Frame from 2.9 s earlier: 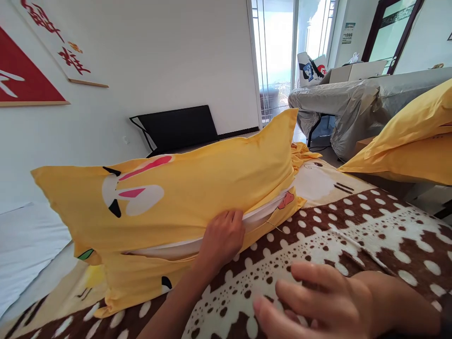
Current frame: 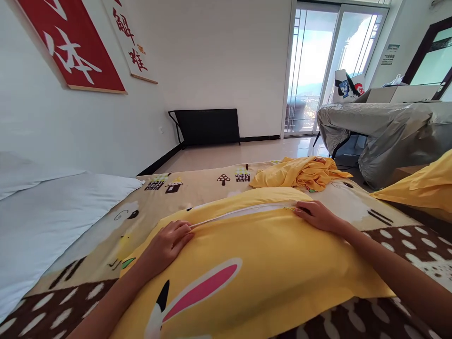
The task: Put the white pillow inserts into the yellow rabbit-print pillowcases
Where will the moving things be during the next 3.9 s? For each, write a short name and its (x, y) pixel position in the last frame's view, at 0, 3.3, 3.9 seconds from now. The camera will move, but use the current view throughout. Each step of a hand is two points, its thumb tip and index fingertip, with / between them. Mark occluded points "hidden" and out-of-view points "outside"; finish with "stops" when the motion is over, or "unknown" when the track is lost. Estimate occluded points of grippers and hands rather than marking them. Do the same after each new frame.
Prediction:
yellow rabbit-print pillowcase: (244, 259) (238, 219) (243, 218)
white pillow insert: (244, 213) (224, 232) (230, 250)
left hand: (192, 236)/(191, 240) (324, 244)/(312, 227) (327, 269)/(317, 261)
right hand: (293, 213)/(299, 221) (298, 206)/(300, 211) (326, 182)/(320, 187)

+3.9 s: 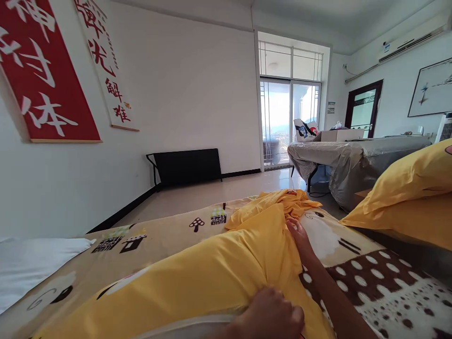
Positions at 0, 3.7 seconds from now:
yellow rabbit-print pillowcase: (205, 278) (187, 331)
white pillow insert: (191, 328) (168, 328)
left hand: (300, 331)/(288, 322) (271, 277)/(271, 278)
right hand: (286, 222)/(286, 227) (273, 250)/(262, 241)

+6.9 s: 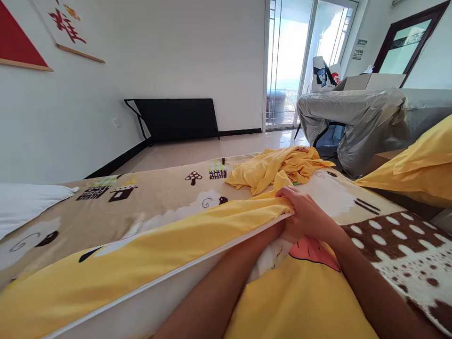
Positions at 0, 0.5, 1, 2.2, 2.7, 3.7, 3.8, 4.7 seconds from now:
yellow rabbit-print pillowcase: (205, 259) (205, 257) (203, 259) (205, 269) (198, 273) (195, 281) (194, 278) (195, 284)
white pillow insert: hidden hidden (165, 299) (161, 303) (159, 304) (159, 307) (163, 301) (165, 303)
right hand: (292, 214)/(276, 203) (290, 210)/(278, 205) (294, 210)/(284, 205) (293, 206)/(281, 198) (291, 205)/(279, 198) (287, 208)/(277, 205) stops

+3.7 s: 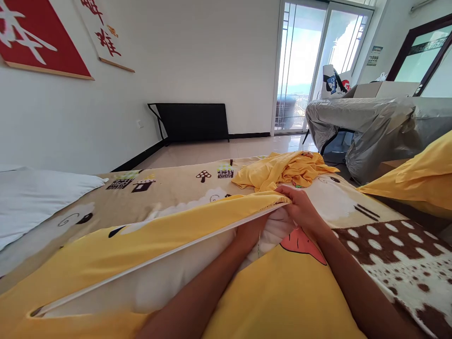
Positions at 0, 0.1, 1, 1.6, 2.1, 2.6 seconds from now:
yellow rabbit-print pillowcase: (201, 254) (201, 252) (201, 257) (200, 259) (197, 258) (193, 248)
white pillow insert: (173, 271) (176, 268) (177, 270) (177, 269) (176, 268) (162, 288)
right hand: (282, 204)/(274, 200) (281, 203)/(273, 200) (279, 205)/(272, 200) (276, 205)/(269, 200) (272, 206)/(266, 205) (283, 215)/(276, 208)

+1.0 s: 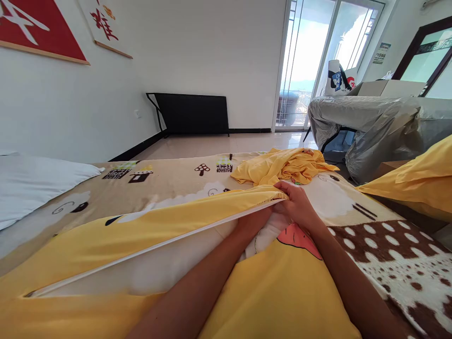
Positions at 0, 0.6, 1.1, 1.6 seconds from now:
yellow rabbit-print pillowcase: (198, 250) (196, 252) (193, 251) (189, 241)
white pillow insert: (173, 262) (172, 260) (172, 259) (157, 279)
right hand: (279, 200)/(272, 195) (275, 200)/(268, 195) (271, 201)/(265, 200) (282, 210)/(275, 203)

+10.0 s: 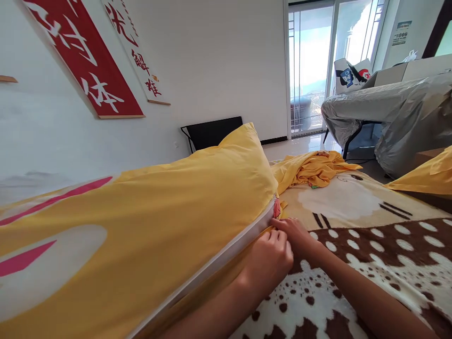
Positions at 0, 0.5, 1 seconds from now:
yellow rabbit-print pillowcase: (148, 235) (168, 215) (156, 212)
white pillow insert: (212, 266) (220, 238) (189, 238)
left hand: (278, 250)/(276, 249) (276, 223)/(279, 224) (255, 220)/(257, 222)

